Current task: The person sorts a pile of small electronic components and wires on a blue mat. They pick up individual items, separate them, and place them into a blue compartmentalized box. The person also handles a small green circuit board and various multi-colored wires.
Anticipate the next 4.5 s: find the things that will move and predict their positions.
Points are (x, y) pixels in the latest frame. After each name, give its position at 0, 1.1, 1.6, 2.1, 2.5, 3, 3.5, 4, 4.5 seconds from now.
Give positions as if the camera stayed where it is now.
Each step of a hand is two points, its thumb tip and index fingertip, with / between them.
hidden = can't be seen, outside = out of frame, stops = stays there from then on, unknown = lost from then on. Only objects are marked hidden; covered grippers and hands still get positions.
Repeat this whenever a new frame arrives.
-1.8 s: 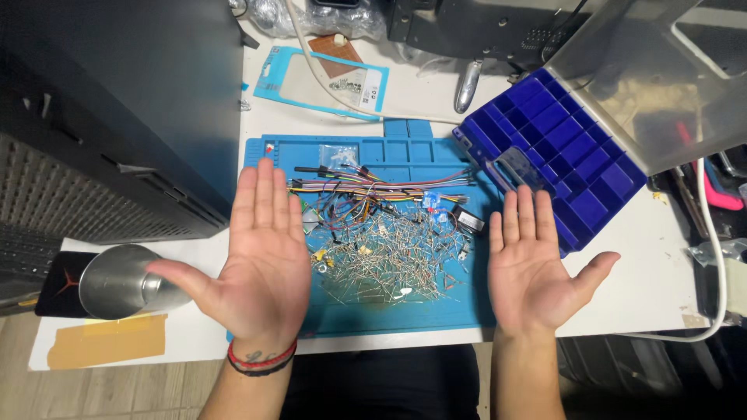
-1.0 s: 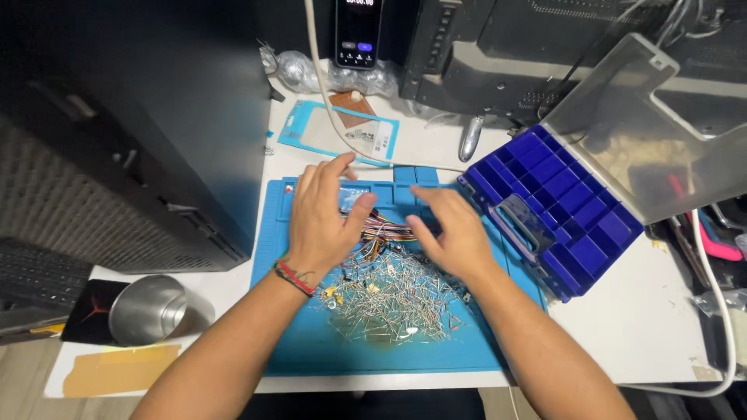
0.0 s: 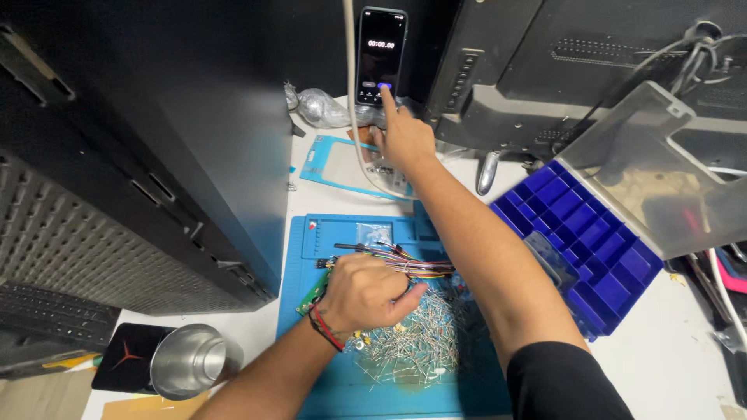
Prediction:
left hand: (424, 282)/(384, 300) (457, 343)/(423, 330) (241, 357)/(104, 374) (219, 353)/(100, 361) (414, 331)/(434, 322) (423, 296)/(432, 288) (429, 315)/(418, 308) (433, 317)/(419, 311) (436, 294)/(430, 296)
right hand: (377, 133)/(384, 87) (431, 262)/(429, 239) (432, 281)/(430, 254) (429, 289)/(424, 261) (447, 331)/(442, 305) (435, 321)/(439, 314) (445, 332)/(445, 299) (443, 321)/(450, 319) (444, 302)/(446, 294)

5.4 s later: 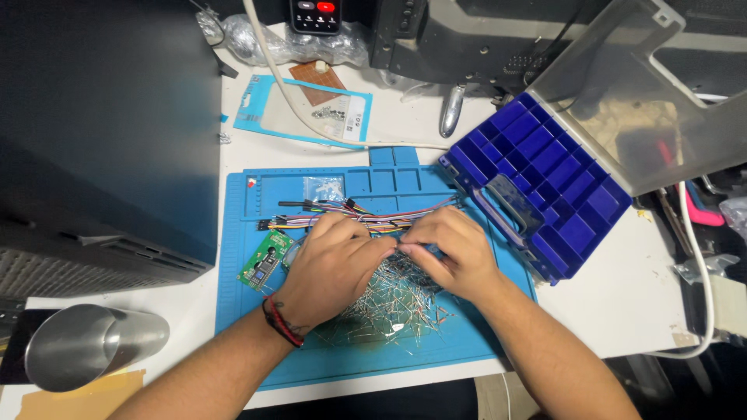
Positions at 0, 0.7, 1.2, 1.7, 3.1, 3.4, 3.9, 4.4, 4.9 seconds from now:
small component with thin wire leads: (398, 243) (399, 244) (402, 246) (401, 248) (401, 255) (404, 255) (404, 255) (402, 254) (408, 260)
left hand: (385, 247)/(397, 240) (387, 245)/(393, 241) (384, 243)/(393, 240) (392, 248)/(396, 246) (395, 251)/(394, 254) (398, 256)/(402, 251) (397, 256)/(399, 253) (398, 254)/(396, 251) (400, 260)/(401, 262)
right hand: (402, 243)/(401, 243) (406, 244)/(405, 242) (412, 240)/(411, 241) (406, 246)/(406, 245) (403, 252)/(407, 247) (405, 254)/(407, 253) (406, 257)/(408, 255) (408, 254)/(410, 251) (410, 257)/(410, 258)

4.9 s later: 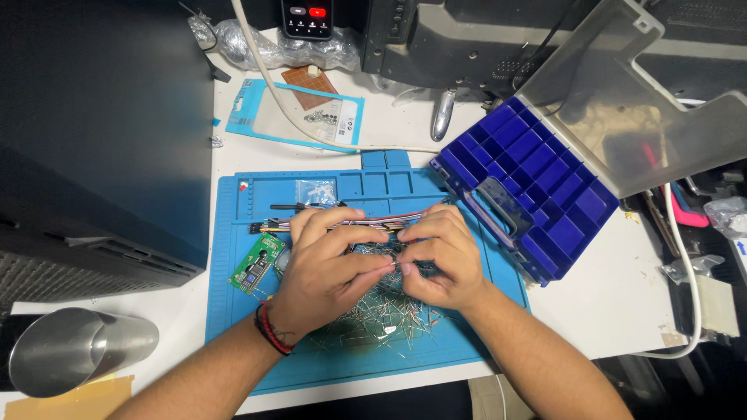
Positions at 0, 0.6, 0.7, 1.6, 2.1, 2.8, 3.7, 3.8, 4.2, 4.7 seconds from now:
small component with thin wire leads: (397, 262) (397, 261) (396, 261) (397, 266) (399, 265) (394, 260) (391, 246) stops
left hand: (389, 263)/(390, 264) (389, 260)/(394, 257) (388, 260)/(393, 257) (388, 263)/(389, 265) (388, 263)/(391, 265) (387, 260)/(389, 259) (376, 247)/(382, 248) stops
right hand: (399, 260)/(400, 260) (398, 256)/(399, 259) (398, 256)/(399, 258) (398, 260)/(397, 264) (404, 258)/(407, 261) (408, 253)/(409, 254) (404, 245)/(402, 238) (396, 248)/(395, 242) (396, 244)/(393, 247) (404, 241)/(403, 244)

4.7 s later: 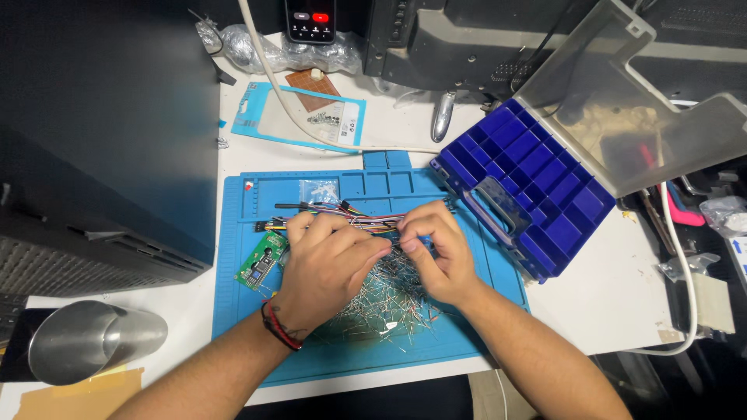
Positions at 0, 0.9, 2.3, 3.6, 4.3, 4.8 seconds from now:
left hand: (383, 245)/(387, 245) (380, 245)/(384, 245) (378, 244)/(396, 241) (380, 250)/(390, 247) (324, 212)/(342, 215) (291, 195)/(293, 196)
right hand: (405, 238)/(404, 241) (392, 246)/(393, 248) (379, 262)/(395, 219) (682, 157)/(724, 131) (467, 192)/(459, 175) (396, 211)/(389, 198)

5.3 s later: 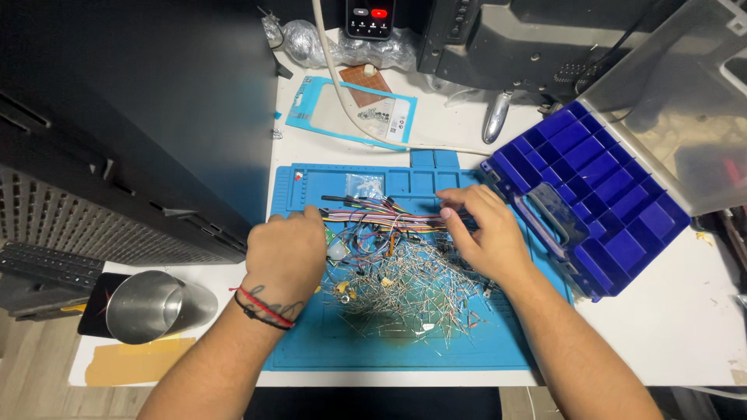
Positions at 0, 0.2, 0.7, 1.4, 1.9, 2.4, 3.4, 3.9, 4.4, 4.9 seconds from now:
green circuit board: (327, 238) (329, 234) (411, 215) (437, 214) (436, 219) (442, 215) (473, 233) (565, 118) (561, 124) (560, 124)
left hand: (306, 238)/(303, 235) (319, 240)/(306, 232) (408, 223)/(405, 198) (417, 232)/(413, 199) (415, 240)/(415, 205) (403, 231)/(415, 199) (433, 259)/(449, 246) (426, 254)/(433, 247) (391, 240)/(400, 238) (328, 224)/(322, 228)
right hand: (444, 209)/(436, 198) (443, 210)/(436, 197) (435, 224)/(436, 192) (442, 228)/(464, 198) (449, 231)/(470, 208) (455, 223)/(474, 196) (492, 214)/(485, 216) (597, 109)/(593, 113) (583, 115)/(576, 120) (444, 214)/(441, 200)

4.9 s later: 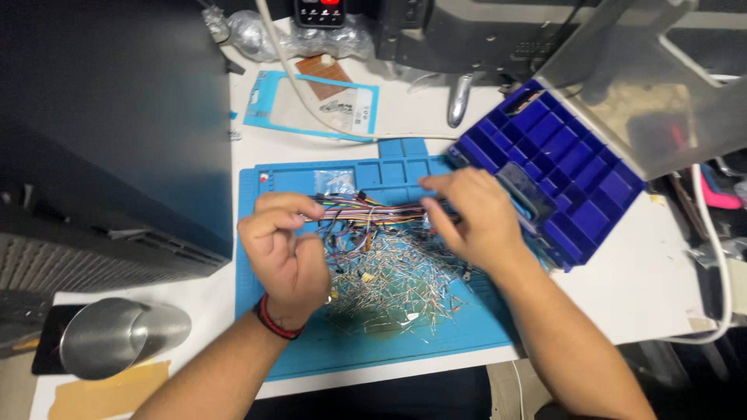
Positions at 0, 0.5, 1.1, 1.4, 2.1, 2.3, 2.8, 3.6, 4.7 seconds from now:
yellow component with wire leads: hidden hidden hidden hidden (401, 254) (408, 247) (423, 234) (429, 239) (417, 222)
left hand: (305, 225)/(298, 230) (287, 214)/(305, 221) (269, 258)/(275, 276) (309, 273)/(301, 285) (375, 265)/(367, 270) (385, 264)/(387, 251) (400, 243)/(407, 236) (406, 242)/(417, 231) (394, 234)/(404, 219)
right hand: (422, 201)/(418, 187) (409, 213)/(404, 202) (407, 214)/(401, 208) (406, 215)/(401, 211) (390, 269)/(385, 249) (398, 252)/(395, 246) (410, 235)/(411, 228) (418, 238)/(420, 230) (428, 215)/(424, 219)

